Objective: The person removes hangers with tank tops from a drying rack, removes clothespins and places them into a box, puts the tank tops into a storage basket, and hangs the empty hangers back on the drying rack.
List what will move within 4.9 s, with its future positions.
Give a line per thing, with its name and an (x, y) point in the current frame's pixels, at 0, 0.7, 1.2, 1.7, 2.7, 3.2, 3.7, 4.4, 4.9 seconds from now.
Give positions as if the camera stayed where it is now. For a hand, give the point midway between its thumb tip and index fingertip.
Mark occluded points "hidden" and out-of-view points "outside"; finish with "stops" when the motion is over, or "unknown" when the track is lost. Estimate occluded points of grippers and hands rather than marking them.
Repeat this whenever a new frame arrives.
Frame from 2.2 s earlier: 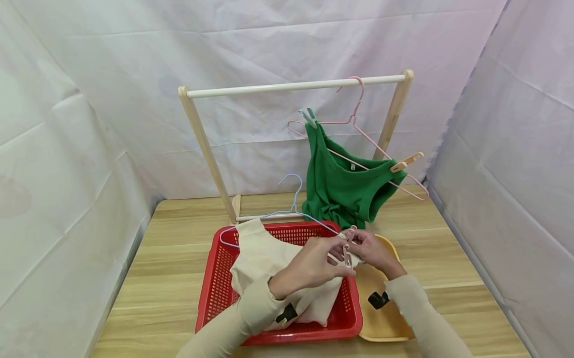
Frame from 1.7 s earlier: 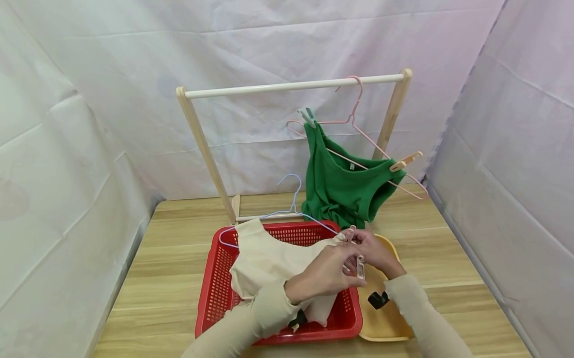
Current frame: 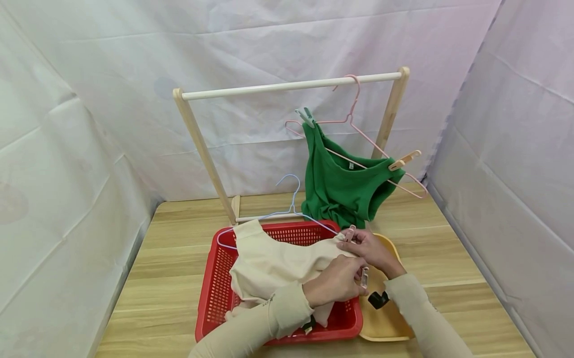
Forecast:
cream tank top: (282, 268) (282, 269) (283, 269) (282, 269) (298, 294) (290, 281) stops
whitish-grey clothespin: (364, 277) (364, 279) (361, 282) (362, 285) (364, 291) stops
left hand: (369, 289) (368, 290) (370, 288) (370, 284) (338, 254) (301, 237) (263, 226) (239, 226) (239, 231)

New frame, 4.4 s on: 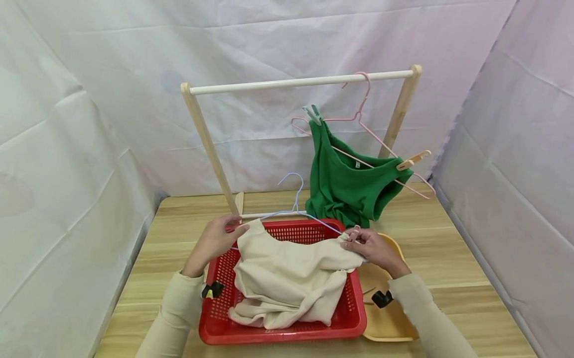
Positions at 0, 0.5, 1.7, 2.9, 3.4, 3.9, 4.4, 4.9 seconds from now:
left hand: (243, 223) (243, 228) (237, 242) (233, 244) stops
right hand: (348, 247) (347, 248) (346, 247) (343, 238) stops

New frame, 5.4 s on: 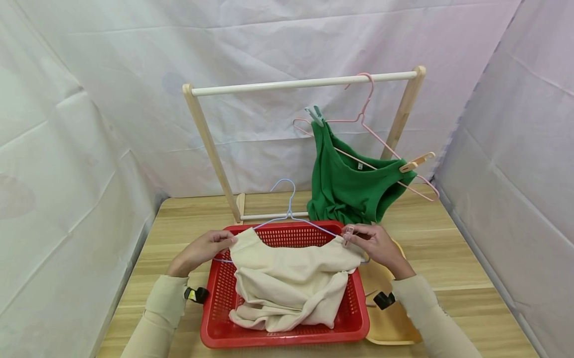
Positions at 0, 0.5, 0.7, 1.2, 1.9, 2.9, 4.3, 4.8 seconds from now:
pink clothespin: (347, 237) (347, 237) (347, 237) (348, 237) (349, 235) (355, 235) (370, 234) (373, 234)
right hand: (346, 237) (345, 237) (346, 238) (347, 237) (350, 235) (357, 235) (372, 235) (373, 234)

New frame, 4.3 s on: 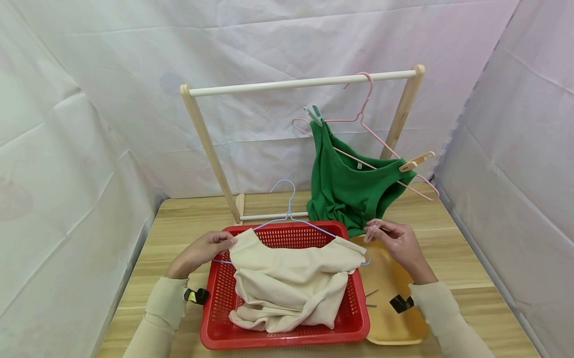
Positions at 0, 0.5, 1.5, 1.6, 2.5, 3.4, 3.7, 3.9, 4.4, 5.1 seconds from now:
pink clothespin: (370, 234) (373, 234) (372, 240) (371, 243) (369, 266) (368, 273) (368, 273) (368, 273) hidden hidden
right hand: (372, 235) (372, 234) (369, 242) (369, 245) (368, 265) (369, 262) (368, 242) (361, 235) (347, 232) (329, 233)

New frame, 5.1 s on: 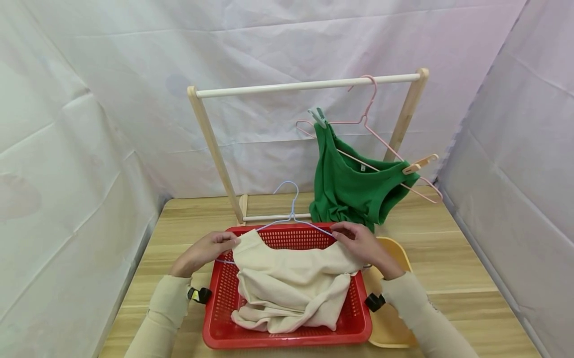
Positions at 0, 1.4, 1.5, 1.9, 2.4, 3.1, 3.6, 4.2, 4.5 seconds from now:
light blue hanger: (292, 219) (295, 222) (295, 222) (299, 223) (306, 222) (315, 215) (317, 211) (320, 206) (328, 196)
left hand: (238, 247) (238, 247) (238, 247) (236, 246) (232, 243) (229, 242) stops
right hand: (332, 234) (333, 243) (334, 243) (340, 245) (348, 244) (357, 238) (359, 236) (362, 232) (363, 229)

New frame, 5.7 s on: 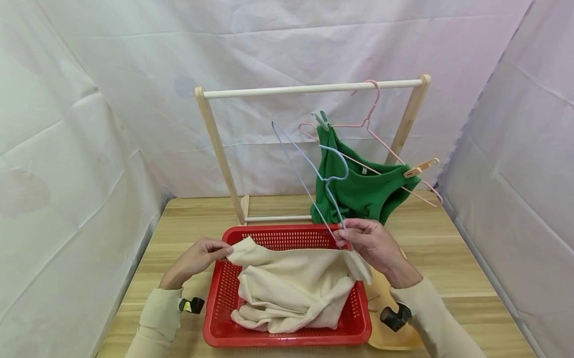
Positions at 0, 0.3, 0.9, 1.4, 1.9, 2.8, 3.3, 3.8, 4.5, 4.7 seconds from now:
light blue hanger: (323, 182) (319, 178) (318, 163) (314, 158) (313, 154) (310, 146) (304, 147) (300, 152) (305, 151) (307, 150)
left hand: (232, 255) (233, 259) (232, 261) (227, 251) (223, 246) (226, 250) stops
right hand: (342, 232) (336, 225) (330, 207) (328, 199) (327, 190) (319, 169) (314, 170) (309, 175) (325, 175) (333, 176)

